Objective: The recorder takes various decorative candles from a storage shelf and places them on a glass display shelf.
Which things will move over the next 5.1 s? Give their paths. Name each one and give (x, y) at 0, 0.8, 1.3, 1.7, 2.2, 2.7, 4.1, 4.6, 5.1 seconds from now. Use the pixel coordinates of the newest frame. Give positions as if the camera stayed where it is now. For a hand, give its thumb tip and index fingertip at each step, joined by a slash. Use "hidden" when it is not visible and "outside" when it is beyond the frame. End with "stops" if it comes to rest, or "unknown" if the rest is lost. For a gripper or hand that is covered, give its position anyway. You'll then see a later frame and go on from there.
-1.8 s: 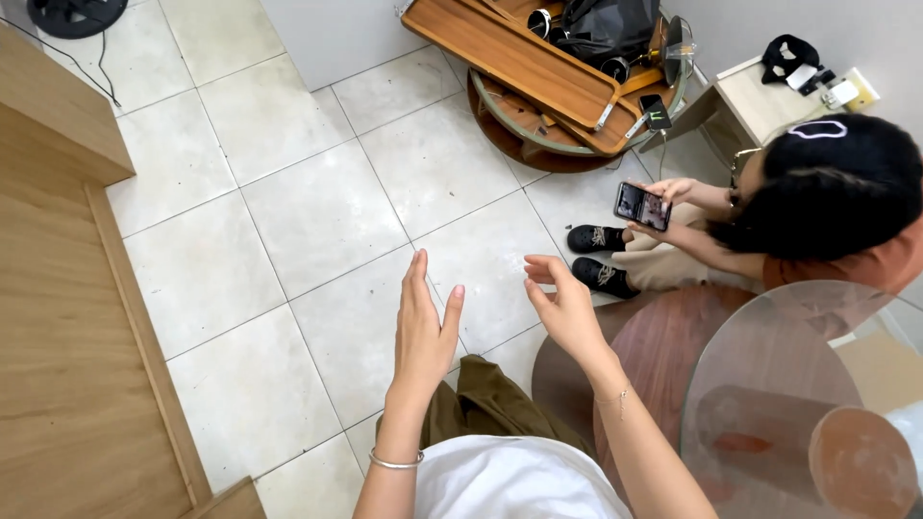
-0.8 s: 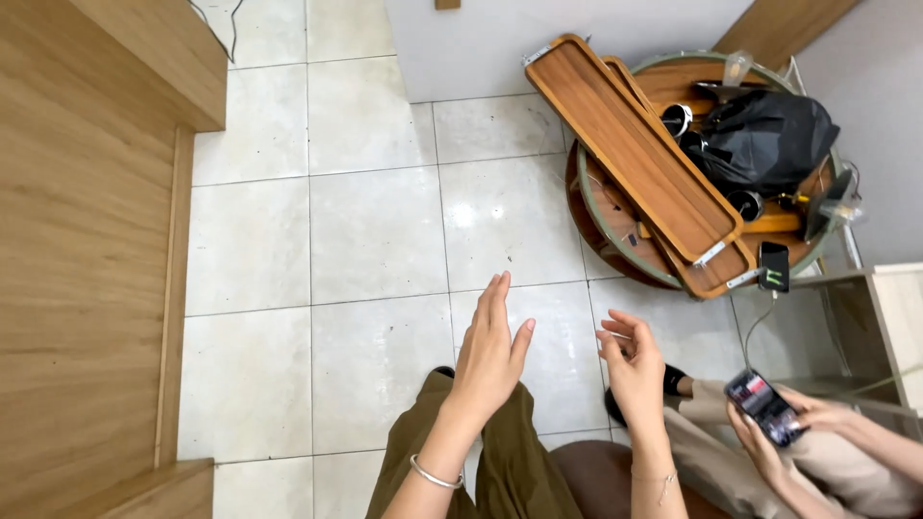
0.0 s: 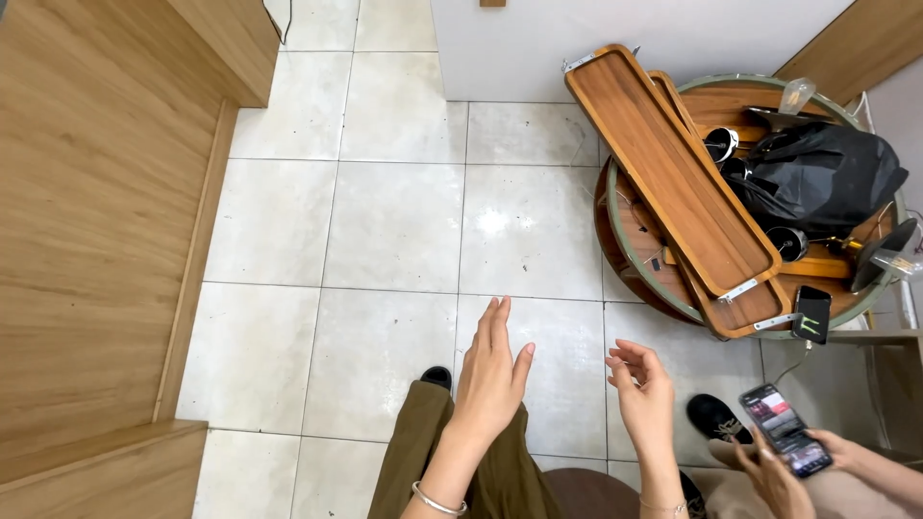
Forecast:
left hand: (529, 343)/(502, 299) (529, 329)/(501, 283) (512, 316)/(484, 276) (497, 302)/(466, 265) (451, 255)/(420, 223) (340, 108)/(314, 82) outside outside outside
right hand: (617, 360)/(617, 343) (608, 347)/(608, 329) (597, 318)/(595, 301) (585, 310)/(584, 295) (553, 256)/(552, 245) (431, 105)/(431, 98) outside outside outside

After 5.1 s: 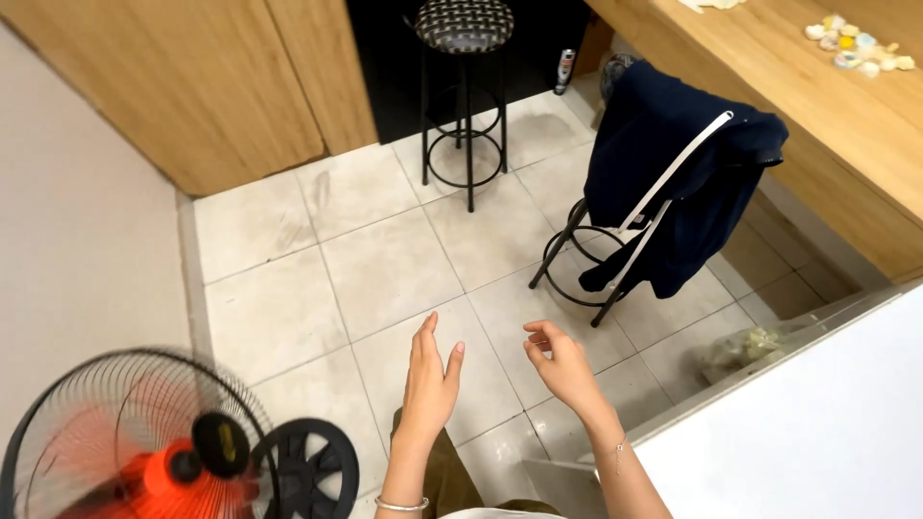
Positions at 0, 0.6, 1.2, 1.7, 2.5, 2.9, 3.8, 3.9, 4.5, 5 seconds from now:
left hand: (460, 342)/(431, 311) (483, 126)/(474, 108) (559, 18)/(554, 6) outside outside outside outside outside outside outside
right hand: (527, 342)/(526, 327) (529, 168)/(534, 161) (585, 34)/(591, 32) outside outside outside outside outside outside outside

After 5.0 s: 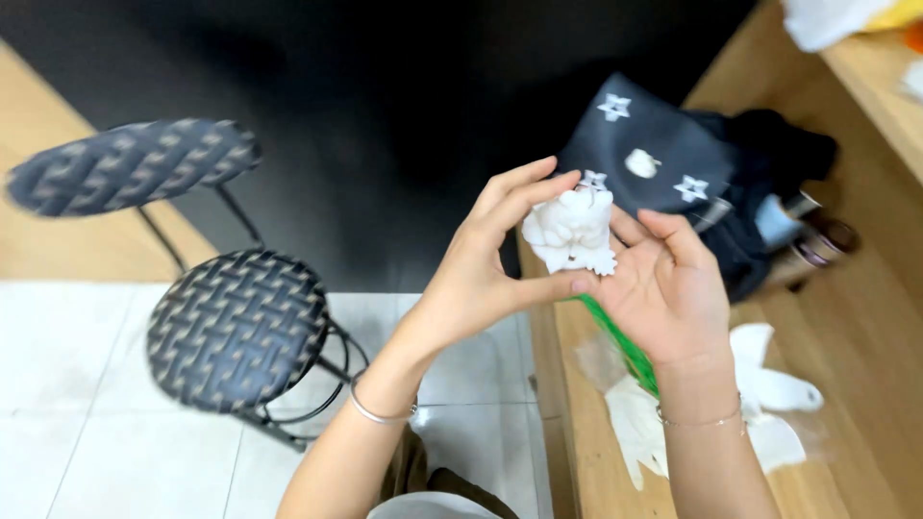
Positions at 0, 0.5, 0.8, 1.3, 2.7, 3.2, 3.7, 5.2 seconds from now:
white bear-shaped candle: (573, 231) (121, 314) outside outside hidden hidden hidden hidden
left hand: (581, 287)/(572, 178) (153, 366)/(40, 289) outside outside unknown
right hand: (645, 212)/(583, 192) (196, 260)/(158, 275) outside outside unknown

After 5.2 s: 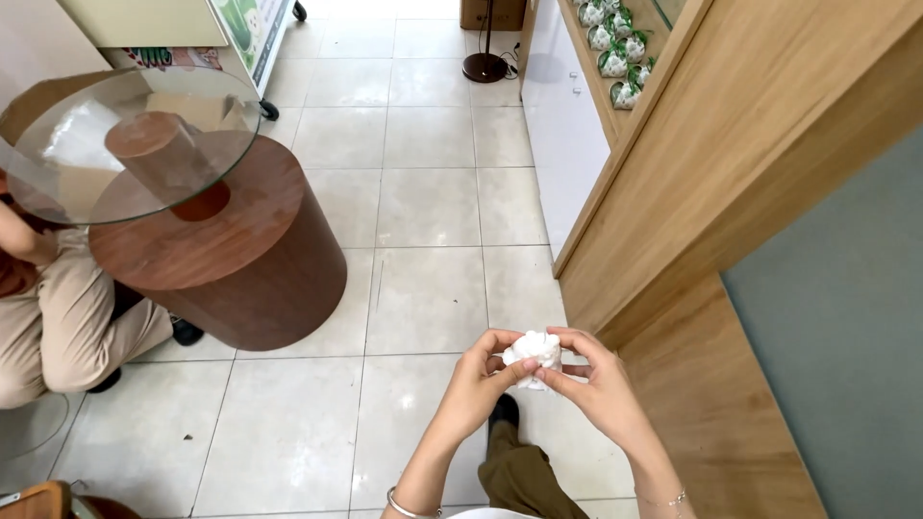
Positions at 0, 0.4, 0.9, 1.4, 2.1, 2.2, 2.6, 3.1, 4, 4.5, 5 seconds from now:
white bear-shaped candle: (534, 356) (525, 167) (502, 61) outside outside outside outside outside outside hidden hidden
left hand: (532, 360)/(528, 344) (524, 165)/(517, 159) (497, 59)/(494, 63) outside/(505, 3) outside outside outside outside outside (552, 26)/(560, 34) (532, 94)/(537, 106)
right hand: (540, 369)/(542, 340) (532, 177)/(531, 163) (506, 72)/(508, 63) (512, 4)/outside outside outside outside outside (590, 2)/(596, 4) (527, 43)/(530, 51) (496, 107)/(495, 117)

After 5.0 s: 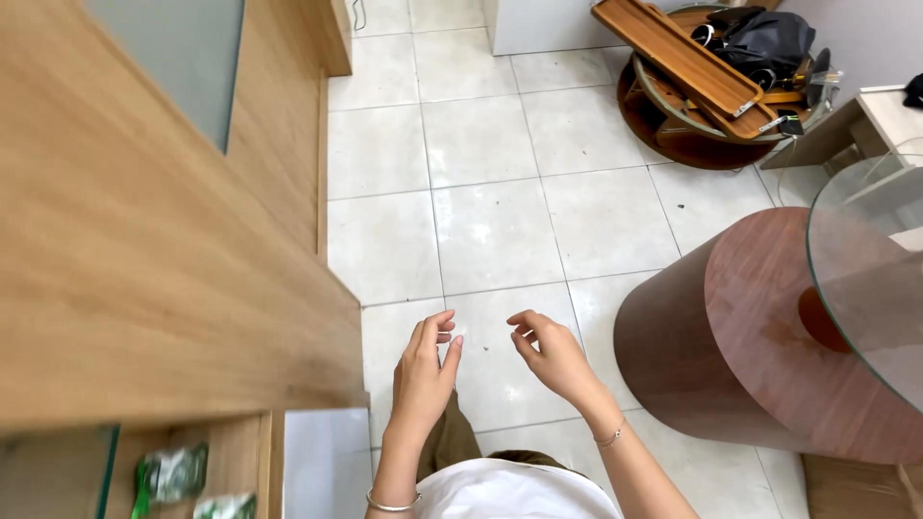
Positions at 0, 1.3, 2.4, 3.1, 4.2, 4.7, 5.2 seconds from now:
left hand: (458, 338)/(450, 314) outside outside outside outside outside outside
right hand: (513, 333)/(510, 323) outside outside outside outside outside outside

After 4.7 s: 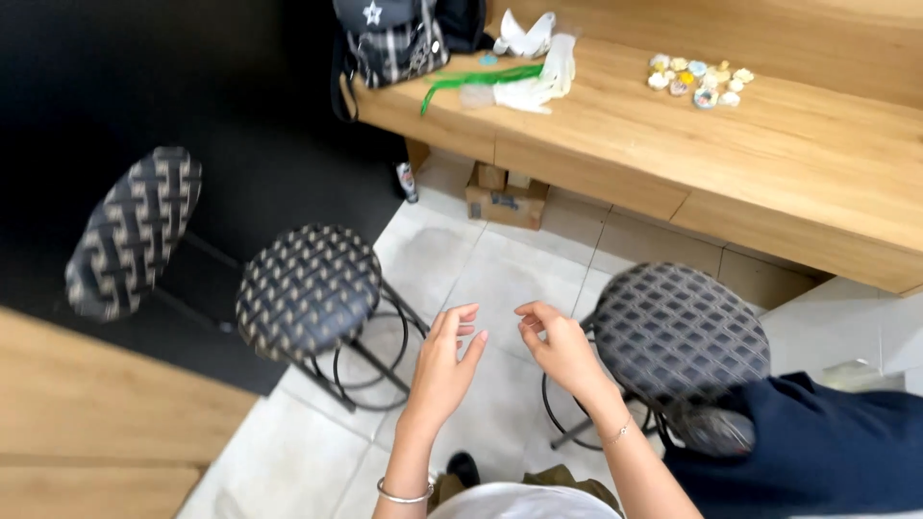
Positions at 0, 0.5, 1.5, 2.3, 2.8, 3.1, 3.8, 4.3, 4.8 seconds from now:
white bunny-shaped candle: hidden hidden hidden outside outside outside outside outside (278, 88)
left hand: (485, 333)/(474, 306) (496, 139)/(493, 120) outside outside outside outside outside outside (309, 81)/(256, 82)
right hand: (523, 326)/(519, 311) (561, 145)/(563, 135) outside outside outside outside outside outside (298, 75)/(274, 99)

